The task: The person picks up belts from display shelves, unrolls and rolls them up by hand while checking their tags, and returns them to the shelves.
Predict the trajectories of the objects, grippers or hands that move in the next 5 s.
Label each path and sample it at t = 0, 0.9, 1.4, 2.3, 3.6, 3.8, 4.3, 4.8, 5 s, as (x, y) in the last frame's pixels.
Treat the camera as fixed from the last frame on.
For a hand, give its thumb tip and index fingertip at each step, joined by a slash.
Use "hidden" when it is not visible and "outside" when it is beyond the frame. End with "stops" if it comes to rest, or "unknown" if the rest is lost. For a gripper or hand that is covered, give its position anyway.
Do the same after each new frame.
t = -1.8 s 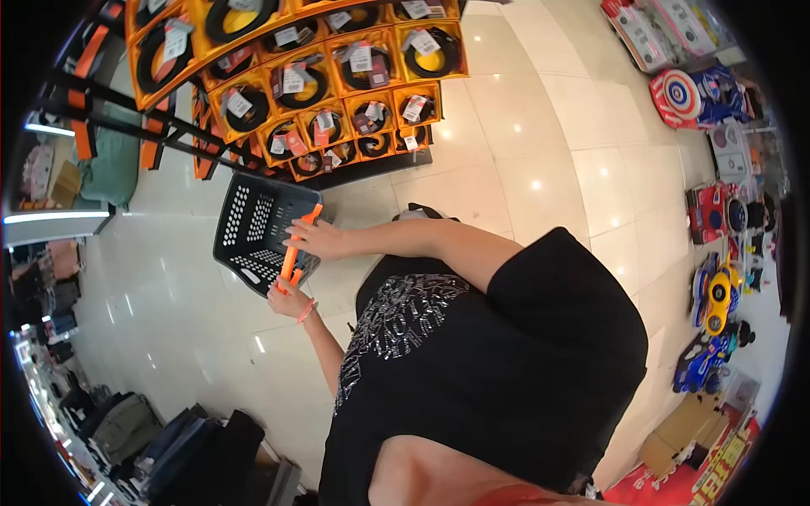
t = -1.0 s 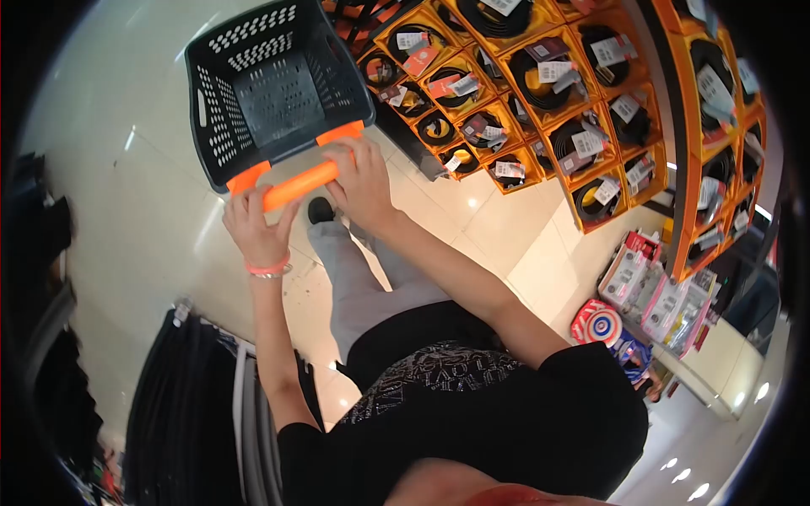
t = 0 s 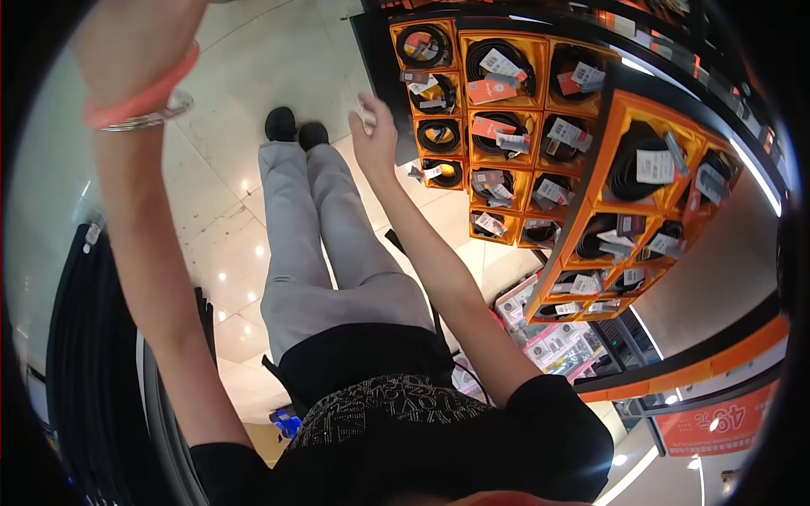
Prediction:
black leather belt with tags: (438, 135) (438, 134) (440, 136) (435, 145) (418, 257) (416, 282) hidden hidden hidden
right hand: (351, 116)/(362, 99) (440, 149)/(443, 151) (445, 145)/(451, 148) (450, 153)/(456, 154) (404, 174)/(399, 191) (405, 177)/(398, 194) unknown

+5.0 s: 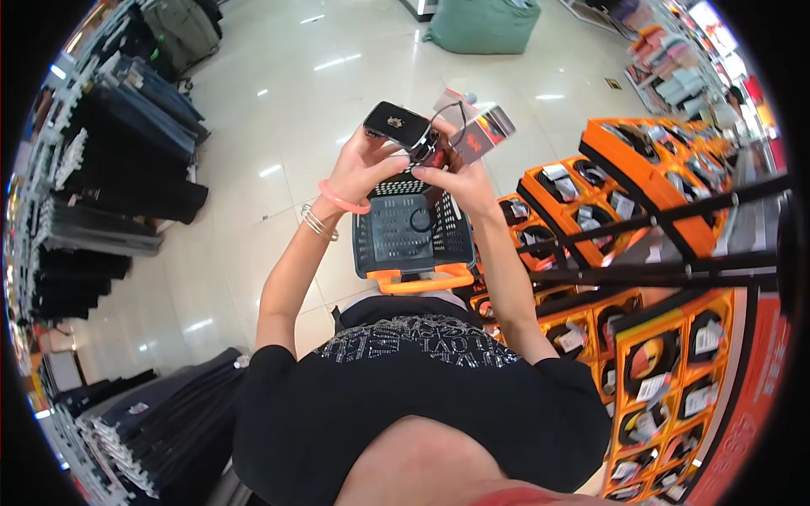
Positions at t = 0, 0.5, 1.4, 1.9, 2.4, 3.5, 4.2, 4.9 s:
black leather belt with tags: (415, 139) (416, 128) (394, 185) (377, 198) (362, 170) (342, 190) (311, 58) (262, 45)
left hand: (406, 166)/(398, 113) (436, 143)/(408, 91) (391, 160)/(379, 116) (355, 160)/(352, 126) (354, 161)/(344, 120) (358, 154)/(349, 87) (246, 21)/outside outside
right hand: (415, 174)/(422, 122) (411, 163)/(422, 123) (389, 210)/(388, 163) (382, 223)/(377, 173) (361, 208)/(378, 182) (382, 96)/(383, 87) (442, 176)/(434, 178) (422, 170)/(412, 178)

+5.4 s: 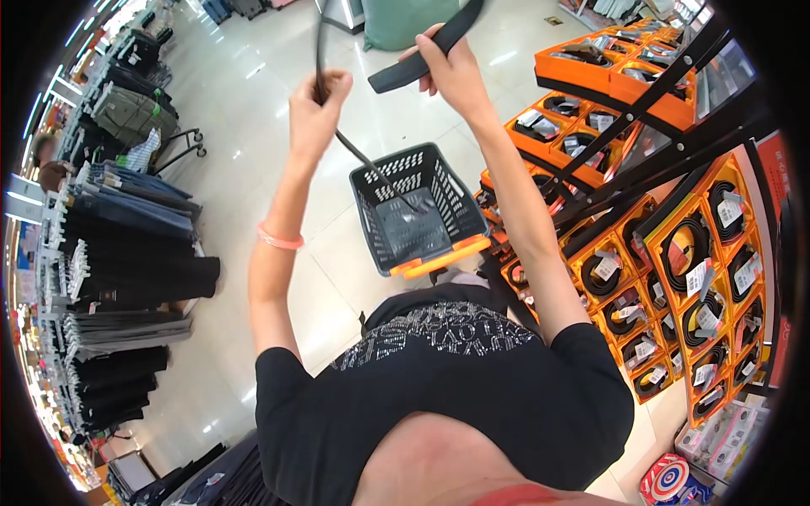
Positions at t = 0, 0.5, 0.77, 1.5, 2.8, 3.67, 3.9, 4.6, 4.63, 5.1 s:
black leather belt with tags: (327, 86) (365, 101) (364, 107) (389, 143) (380, 147) (384, 159) (373, 158) (405, 167) (406, 168) (409, 154)
left hand: (347, 77)/(343, 82) (387, 120)/(374, 102) (393, 132)/(373, 101) (382, 154)/(374, 119) (370, 166)/(347, 130) (387, 167)/(372, 140) (364, 162)/(353, 143) (397, 165)/(387, 130) (398, 165)/(388, 129) (387, 155)/(379, 128)
right hand: (420, 42)/(426, 42) (387, 80)/(385, 54) (368, 99)/(361, 71) (403, 148)/(398, 127) (384, 158)/(361, 133) (393, 172)/(404, 152) (371, 155)/(383, 148) (399, 189)/(403, 153) (399, 190)/(403, 152) (411, 151)/(412, 139)

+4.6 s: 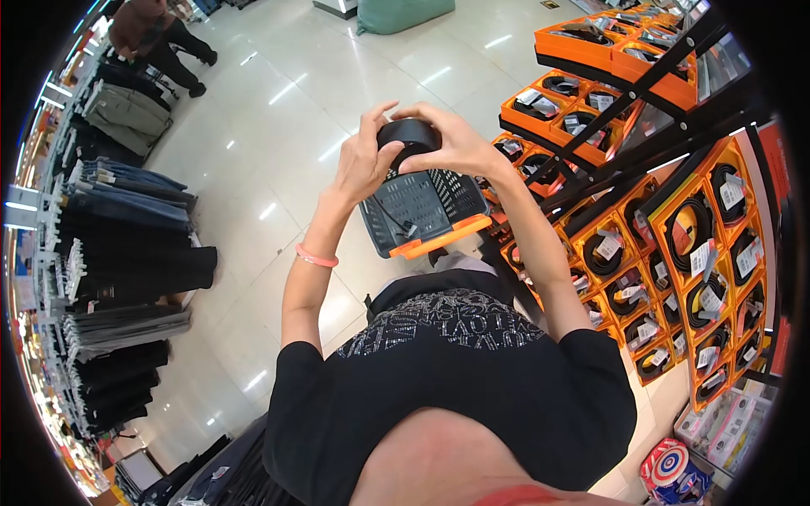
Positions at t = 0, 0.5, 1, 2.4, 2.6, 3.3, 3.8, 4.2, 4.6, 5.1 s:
black leather belt with tags: (408, 142) (409, 128) (400, 121) (389, 154) (384, 151) (400, 112) (422, 132) (397, 125) (403, 141) (406, 129)
left hand: (399, 139)/(388, 103) (387, 129)/(378, 103) (377, 133)/(378, 117) (384, 119)/(378, 111) (378, 118)/(372, 106) (386, 124)/(378, 108) (414, 137)/(400, 114) (391, 130)/(375, 114) (395, 154)/(390, 127) (393, 140)/(378, 118)
right hand: (401, 164)/(404, 126) (412, 124)/(412, 113) (418, 110)/(420, 99) (393, 165)/(393, 151) (387, 155)/(389, 147) (413, 102)/(413, 107) (422, 135)/(427, 113) (408, 117)/(409, 119) (413, 145)/(413, 126) (419, 125)/(421, 108)

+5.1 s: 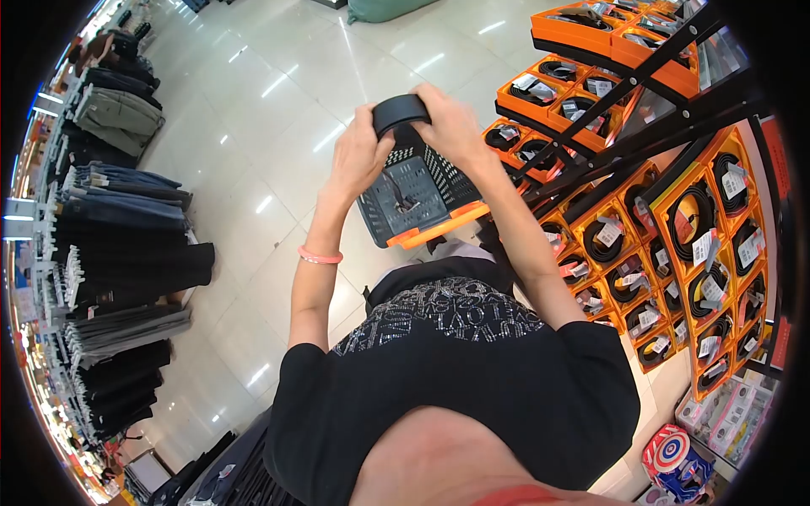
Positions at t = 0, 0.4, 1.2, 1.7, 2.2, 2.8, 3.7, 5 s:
black leather belt with tags: (400, 118) (408, 111) (409, 127) (418, 131) (419, 135) (412, 138) (414, 145) (427, 152)
left hand: (387, 129)/(371, 107) (401, 118)/(384, 108) (407, 139)/(392, 122) (421, 146)/(404, 128) (421, 148)/(407, 133) (425, 152)/(403, 140) (392, 156)/(400, 142) (397, 154)/(396, 134)
right hand: (413, 113)/(415, 96) (408, 107)/(411, 104) (427, 127)/(422, 106) (432, 131)/(429, 107) (433, 125)/(438, 106) (436, 134)/(427, 116) (419, 141)/(417, 125) (428, 131)/(414, 109)

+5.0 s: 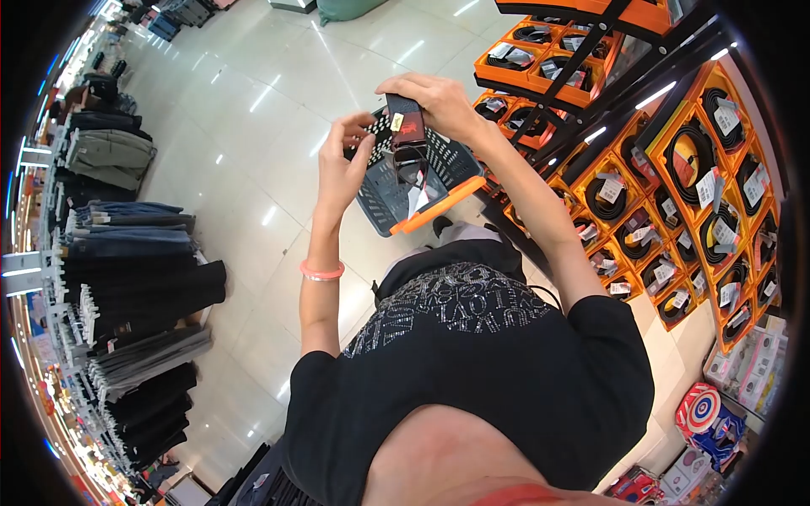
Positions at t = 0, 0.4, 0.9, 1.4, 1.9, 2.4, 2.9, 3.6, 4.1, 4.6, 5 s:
black leather belt with tags: (405, 129) (411, 171) (427, 171) (475, 176) (584, 253) (630, 355) (624, 368) (603, 385) (598, 389) (602, 394) (605, 396)
left hand: (375, 136)/(370, 116) (390, 158)/(435, 138) (396, 172)/(413, 146) (439, 172)/(463, 144) (548, 230)/(574, 202) (617, 336)/(648, 318) (618, 346)/(641, 331) (601, 365)/(628, 354) (598, 365)/(626, 360) (599, 380)/(618, 364) (601, 386)/(613, 366)
right hand: (402, 109)/(384, 89) (390, 150)/(364, 134) (477, 147)/(457, 151) (520, 175)/(526, 160) (594, 286)/(629, 262) (636, 365)/(659, 357) (637, 380)/(647, 375) (608, 390)/(621, 391) (618, 397)/(631, 389) (618, 388)/(625, 379) (619, 385)/(622, 376)

